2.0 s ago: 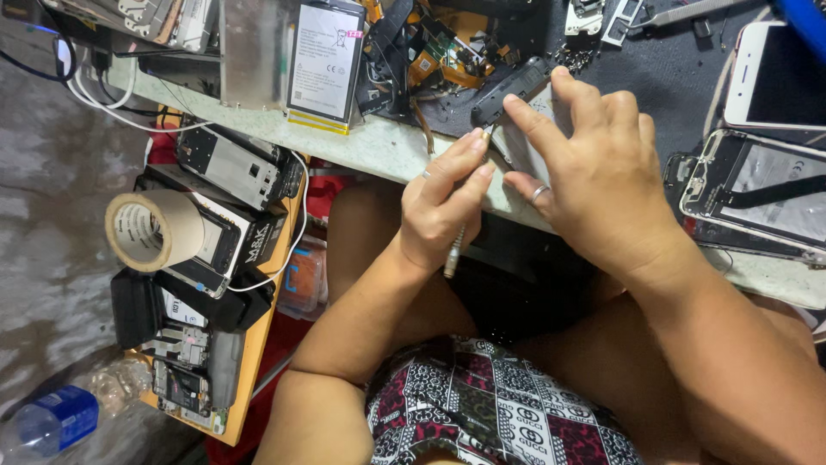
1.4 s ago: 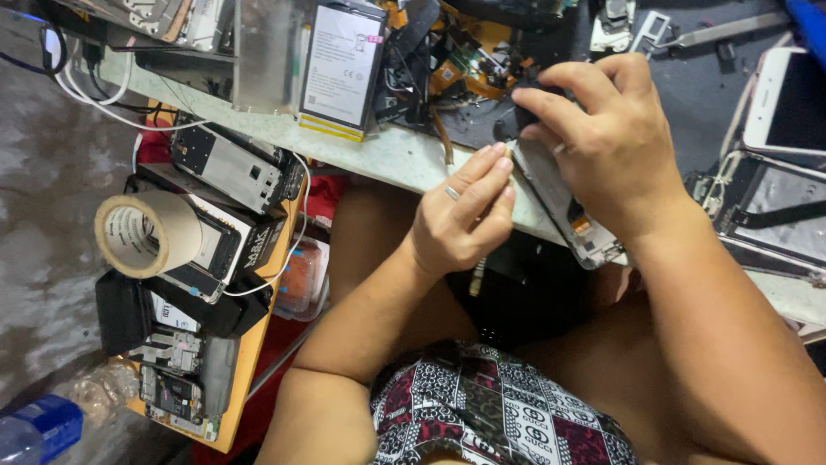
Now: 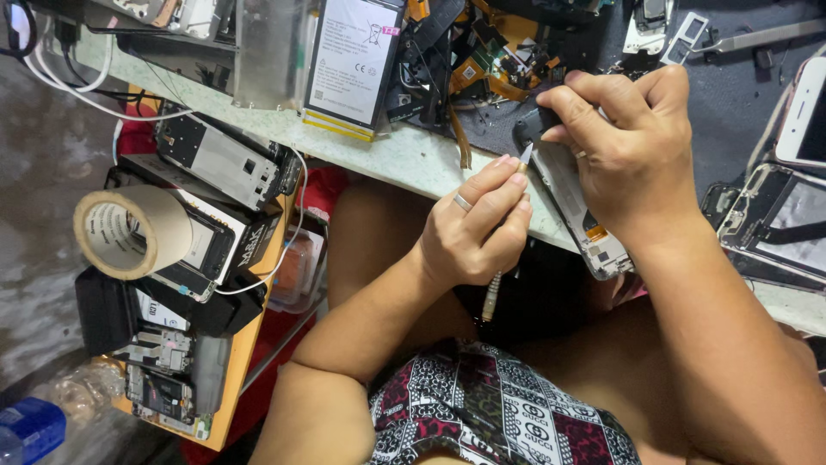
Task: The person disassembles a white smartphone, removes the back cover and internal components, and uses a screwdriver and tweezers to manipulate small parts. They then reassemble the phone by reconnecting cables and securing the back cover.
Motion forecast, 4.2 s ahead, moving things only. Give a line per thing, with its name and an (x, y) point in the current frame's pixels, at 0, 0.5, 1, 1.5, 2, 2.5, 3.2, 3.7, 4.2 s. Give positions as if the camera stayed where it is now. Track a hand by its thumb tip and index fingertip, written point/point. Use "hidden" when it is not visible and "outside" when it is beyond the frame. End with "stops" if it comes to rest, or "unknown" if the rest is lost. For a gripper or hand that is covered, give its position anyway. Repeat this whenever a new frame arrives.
phone frame with black flex cable: (572, 194) (570, 193) (573, 192) (591, 173) (621, 163) (635, 169) outside outside (825, 116)
silver craft knife: (506, 239) (521, 234) (499, 235) (461, 242) (505, 201) (479, 183) (575, 134) (535, 114) (535, 114)
left hand: (523, 208)/(522, 203) (540, 197)/(536, 196) (528, 196)/(513, 207) (488, 177)/(510, 168) (596, 148)/(578, 113) (593, 129)/(583, 116) (612, 148)/(605, 119) outside outside
right hand: (554, 123)/(551, 103) (554, 123)/(553, 100) (550, 119)/(551, 99) (585, 105)/(593, 69) (619, 88)/(663, 32) (654, 130)/(708, 36) outside outside outside

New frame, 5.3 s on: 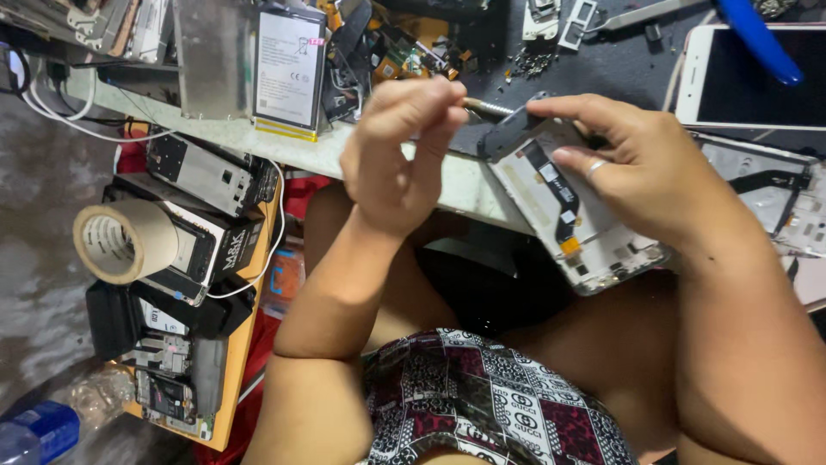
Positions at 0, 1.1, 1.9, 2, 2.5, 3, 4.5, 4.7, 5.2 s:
red-capped precision screwdriver: (445, 110) (453, 141) (462, 139) (462, 139) (479, 131) (450, 126) (484, 116) stops
left hand: (453, 105)/(435, 84) (460, 151)/(429, 117) (475, 143)/(459, 121) (475, 144)/(448, 114) (492, 139)/(458, 105) (488, 136)/(414, 99) (511, 122)/(455, 89) (511, 127)/(460, 94) (509, 120)/(451, 87)
right hand: (550, 158)/(533, 112) (551, 165)/(549, 103) (553, 163)/(560, 94) stops

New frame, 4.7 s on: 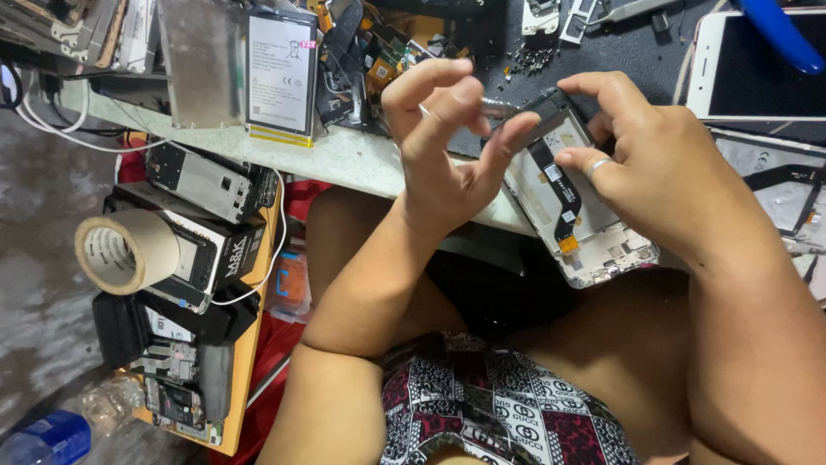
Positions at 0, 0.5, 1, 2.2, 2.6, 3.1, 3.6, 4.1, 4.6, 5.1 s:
red-capped precision screwdriver: (490, 114) (487, 111) (470, 111) (482, 217) (493, 215) (474, 228) (486, 215) (489, 213) (488, 214) (476, 215)
left hand: (517, 120)/(462, 87) (515, 113)/(453, 79) (504, 127)/(425, 84) (506, 191)/(515, 171) (514, 200)/(517, 183) (504, 196)/(509, 185) (512, 199)/(514, 184) (516, 188)/(509, 190) (512, 190)/(509, 188) (501, 197)/(501, 185)
right hand: (563, 157)/(573, 90) (561, 154)/(568, 88) (566, 156)/(573, 90) (549, 118)/(559, 80) (549, 120)/(565, 83) (538, 133)/(549, 96) (537, 126)/(540, 88) (532, 117)/(539, 84) (530, 115)/(538, 82) (532, 121)/(548, 84)

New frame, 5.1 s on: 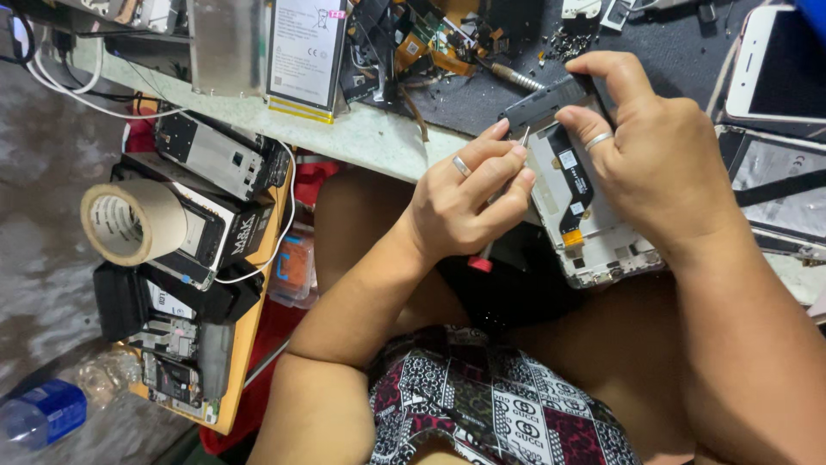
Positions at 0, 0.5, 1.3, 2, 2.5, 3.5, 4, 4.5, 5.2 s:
phone frame with black flex cable: (578, 183) (565, 187) (598, 202) (591, 193) (581, 187) (636, 181) (639, 186) (609, 187) (619, 201)
red-capped precision screwdriver: (497, 207) (493, 208) (451, 184) (476, 209) (498, 216) (458, 197) (470, 201) (455, 142) (466, 137)
left hand: (524, 190)/(527, 177) (523, 182)/(523, 174) (498, 142)/(483, 135) (529, 165)/(511, 160) (527, 171)/(521, 161) (516, 156)/(491, 149) (519, 157)/(504, 149) (536, 116)/(539, 90) (542, 132)/(531, 128)
right hand: (562, 112)/(582, 74) (546, 124)/(579, 76) (559, 121)/(562, 84) (558, 110)/(564, 84) (554, 104)/(564, 79) (621, 63)/(599, 44) (618, 74)/(592, 60) (585, 116)/(600, 67) (580, 142)/(607, 89)

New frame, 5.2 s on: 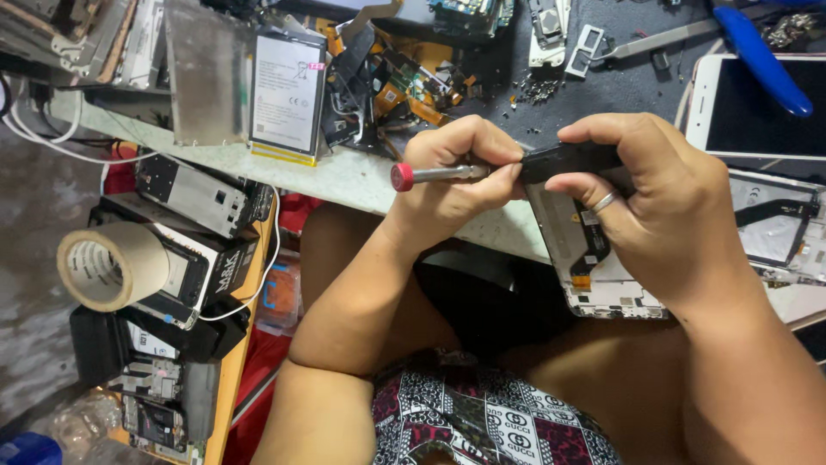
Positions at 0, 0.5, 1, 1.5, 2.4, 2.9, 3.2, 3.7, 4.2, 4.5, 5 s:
phone frame with black flex cable: (591, 232) (601, 236) (586, 220) (582, 202) (579, 230) (605, 95) (635, 66) (700, 71) (654, 64) (794, 40) outside
red-capped precision screwdriver: (449, 173) (438, 158) (436, 161) (416, 168) (424, 163) (387, 160) (420, 199) (486, 223) (479, 206) (474, 202) (606, 44)
left hand: (519, 168)/(509, 165) (511, 165)/(512, 153) (515, 167)/(518, 146) (509, 183)/(498, 170) (507, 162)/(511, 164) (454, 116)/(458, 108) (504, 152)/(493, 124) (551, 176)/(543, 142) (555, 172)/(534, 131) (521, 151)/(522, 128) (571, 83)/(580, 37)
right hand: (553, 180)/(575, 135) (562, 163)/(567, 126) (554, 173)/(573, 106) (587, 165)/(580, 125) (559, 196)/(575, 131) (521, 207)/(526, 202) (659, 117)/(630, 70) (663, 90)/(664, 61) (595, 113)/(671, 40) (801, 73)/(824, 36) outside

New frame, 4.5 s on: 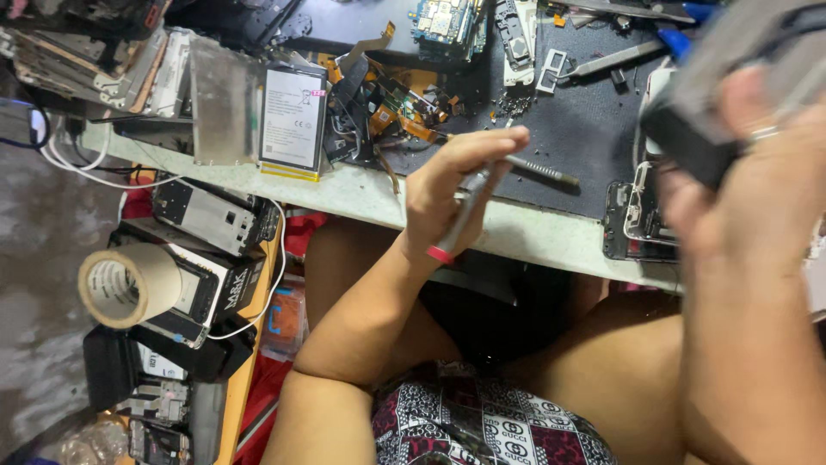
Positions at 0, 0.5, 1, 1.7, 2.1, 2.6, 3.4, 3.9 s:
phone frame with black flex cable: (736, 65) outside (814, 99) (732, 112) (758, 131) (737, 130) (542, 171) (536, 174)
silver craft knife: (527, 165) (527, 165) (527, 165) (540, 149) (558, 279) (523, 223) (378, 175) (412, 225)
red-capped precision screwdriver: (465, 213) (568, 73) (571, 69) (575, 63) hidden hidden hidden hidden
left hand: (505, 166)/(502, 145) (543, 107)/(545, 69) unknown
right hand: (744, 92)/(761, 61) outside outside (818, 83)/(806, 72) outside/(805, 80) (760, 121)/(793, 66) (536, 206)/(589, 119) (515, 277)/(514, 231)

